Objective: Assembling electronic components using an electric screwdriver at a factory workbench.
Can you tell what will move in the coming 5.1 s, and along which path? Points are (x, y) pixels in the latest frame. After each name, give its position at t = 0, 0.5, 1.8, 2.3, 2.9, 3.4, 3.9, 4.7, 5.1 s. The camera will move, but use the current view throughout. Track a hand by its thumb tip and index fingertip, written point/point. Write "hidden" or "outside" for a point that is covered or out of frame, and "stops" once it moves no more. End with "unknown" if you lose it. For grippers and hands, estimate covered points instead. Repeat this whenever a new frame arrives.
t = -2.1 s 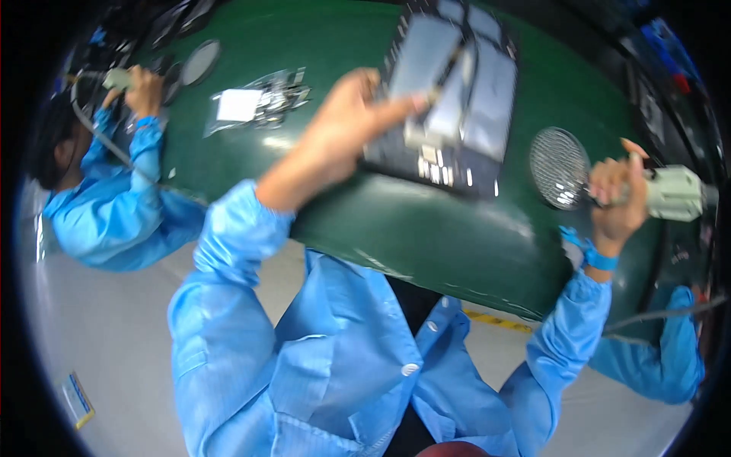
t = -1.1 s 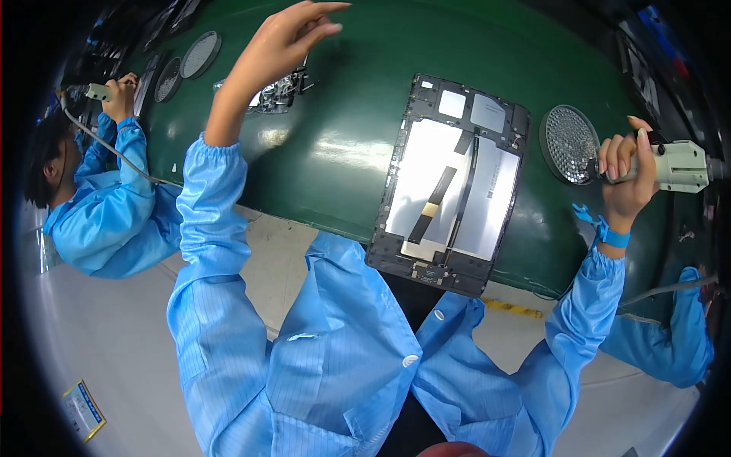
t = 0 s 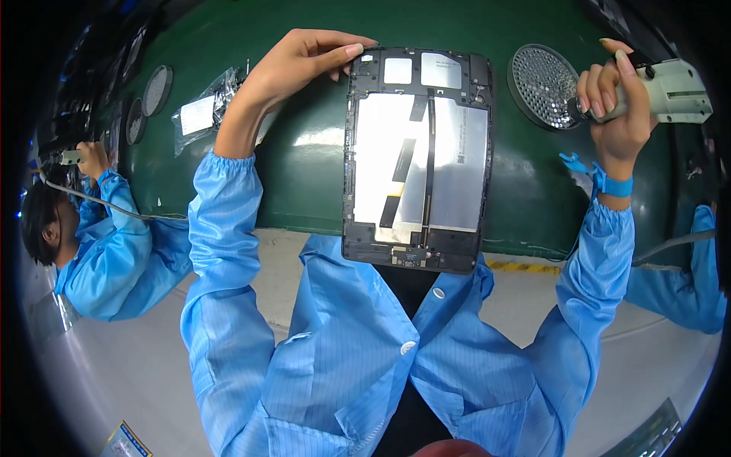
pale green electric screwdriver: (665, 94) (662, 92) (633, 38) outside outside outside outside (625, 14) (663, 74)
open tablet with silver batteries: (418, 159) (419, 159) (431, 199) (390, 197) (372, 190) (365, 194) (360, 196) (348, 119) outside
small thin metal bracket: (372, 47) (372, 49) (392, 90) hidden hidden hidden hidden hidden hidden
left hand: (361, 55)/(372, 47) (359, 53)/(369, 45) (377, 95)/(389, 90) (370, 92)/(386, 89) (364, 90)/(379, 89) (364, 94)/(378, 95) (367, 93)/(380, 92) (382, 221)/(362, 149) (353, 0)/outside
right hand: (626, 63)/(598, 41) (628, 67)/(600, 43) (575, 15)/outside outside/(325, 8) outside outside/(336, 35) outside/(343, 33) outside (624, 39)/(611, 31)

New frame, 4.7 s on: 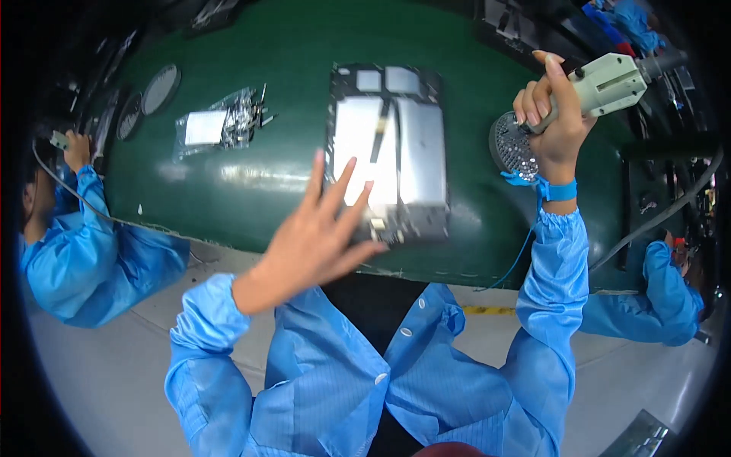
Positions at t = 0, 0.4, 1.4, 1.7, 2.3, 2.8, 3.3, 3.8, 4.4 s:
pale green electric screwdriver: (600, 88) (622, 127) (607, 142) (612, 138) (618, 141) stops
open tablet with silver batteries: (387, 152) outside outside outside hidden hidden hidden hidden hidden
open tablet with silver batteries: hidden (520, 19) (498, 12) (474, 19) (409, 200) (409, 200) (409, 200) (414, 199) (417, 201)
small thin metal bracket: hidden hidden hidden hidden hidden (269, 85) (375, 89) (375, 99) (383, 98)
left hand: (379, 251)/(371, 184) (371, 47)/(374, 12) (498, 16)/(480, 13) (464, 16)/(459, 18) (274, 122)/(272, 116) (271, 91)/(259, 88) (362, 90)/(369, 81) (361, 103)/(366, 95) (372, 99)/(374, 98)
right hand: (552, 66)/(540, 57) (593, 103)/(584, 96) (573, 119)/(565, 110) (581, 119)/(575, 111) (586, 118)/(575, 105) stops

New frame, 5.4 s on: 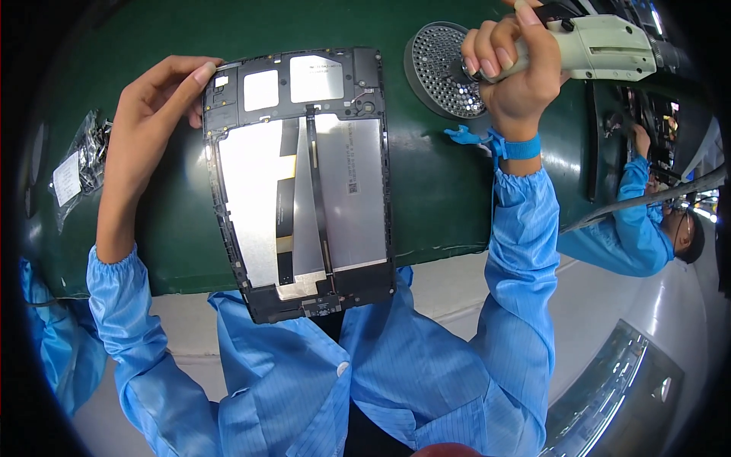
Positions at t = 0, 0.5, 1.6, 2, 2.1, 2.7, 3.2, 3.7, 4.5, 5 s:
pale green electric screwdriver: (592, 48) (587, 46) outside (588, 46) (592, 47) (588, 45) (586, 43) outside outside outside
open tablet with silver batteries: (299, 185) (297, 186) (329, 208) (324, 209) (328, 209) (325, 208) (324, 208) (322, 212) (277, 232) (293, 229)
small thin metal bracket: (226, 64) (226, 66) (266, 88) (256, 88) (260, 86) (259, 87) (261, 86) (273, 86) hidden hidden
left hand: (206, 75)/(219, 67) (206, 78)/(219, 69) (247, 89)/(266, 83) (238, 93)/(255, 86) (239, 93)/(256, 86) (236, 95)/(255, 86) (238, 94)/(256, 84) (250, 88)/(268, 85) (229, 98)/(253, 89) (248, 85)/(265, 98)
right hand: (533, 10)/outside (529, 8)/(504, 1) outside (538, 18)/(504, 5) (538, 18)/(504, 3) (534, 17)/(497, 4) (533, 13)/outside outside outside outside

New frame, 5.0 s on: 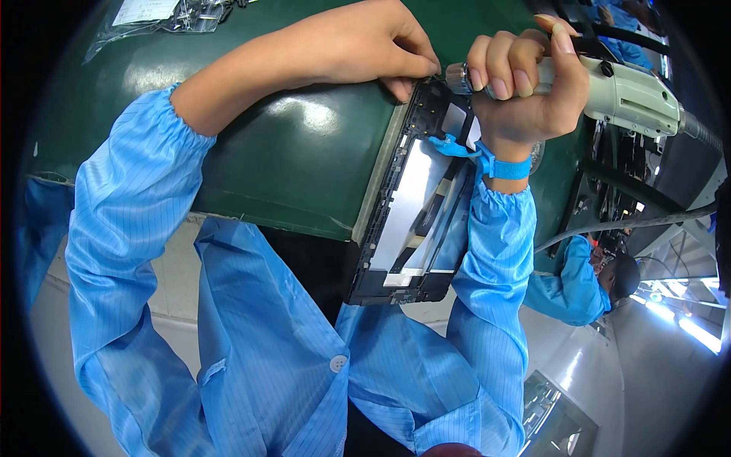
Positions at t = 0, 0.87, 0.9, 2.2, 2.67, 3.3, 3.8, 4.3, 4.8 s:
pale green electric screwdriver: (619, 94) (574, 62) (565, 60) (539, 16) (622, 99) (620, 181) (615, 173) stops
open tablet with silver batteries: (418, 200) (492, 227) (493, 229) (519, 252) (529, 242) (560, 0) (608, 42) stops
left hand: (441, 68)/(429, 82) (429, 71)/(422, 77) (427, 70)/(420, 76) (401, 68)/(397, 69) (369, 289)/(398, 221) outside (463, 46)/(489, 36) (457, 77)/(470, 67) (456, 76)/(466, 67)
right hand: (577, 51)/(531, 16) outside outside outside/(486, 14) (602, 72)/(588, 56) (609, 152)/(607, 146) (598, 143)/(591, 136) (598, 142)/(589, 129) (596, 142)/(587, 127)

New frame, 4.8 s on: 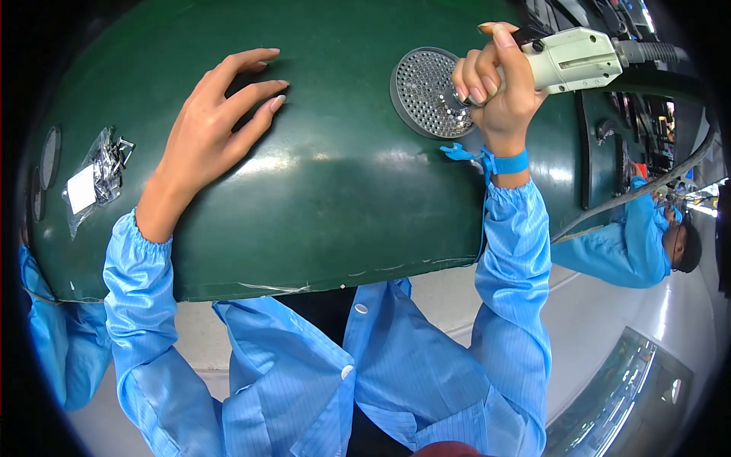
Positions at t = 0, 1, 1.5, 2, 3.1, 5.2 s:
pale green electric screwdriver: (567, 62) (614, 82) (610, 77) (604, 78) (601, 84) (592, 88)
left hand: (276, 102)/(281, 85) (299, 114)/(312, 89) (449, 134)/(462, 81) (444, 126)/(456, 86) (414, 132)/(436, 86) (409, 134)/(418, 100)
right hand: (510, 37)/(484, 28) (575, 48)/(535, 20) (570, 43)/(549, 36) (559, 37)/(543, 32) (561, 38)/(539, 33) (554, 37)/(534, 33)

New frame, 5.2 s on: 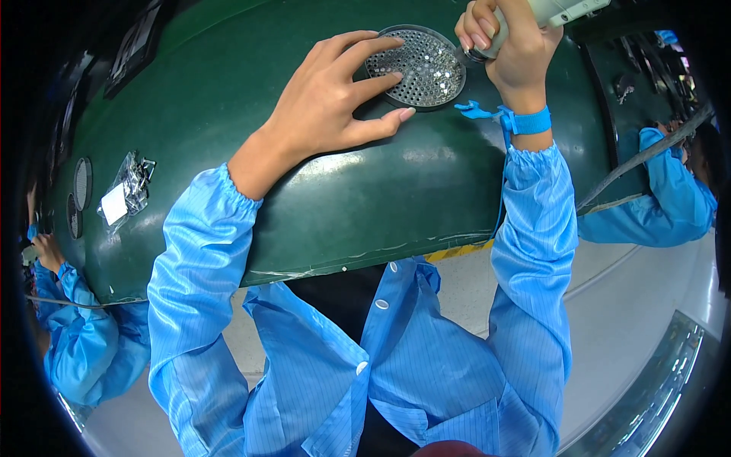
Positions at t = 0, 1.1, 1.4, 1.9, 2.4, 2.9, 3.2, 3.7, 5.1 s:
pale green electric screwdriver: (557, 9) (558, 5) (558, 8) (544, 17) (543, 20) (554, 2) outside (554, 2) (574, 3)
open tablet with silver batteries: hidden hidden hidden hidden hidden hidden outside outside (312, 184)
left hand: (395, 111)/(396, 77) (404, 123)/(402, 86) (389, 109)/(386, 70) (396, 104)/(372, 66) (386, 98)/(376, 69) outside outside outside (152, 122)/(149, 111)

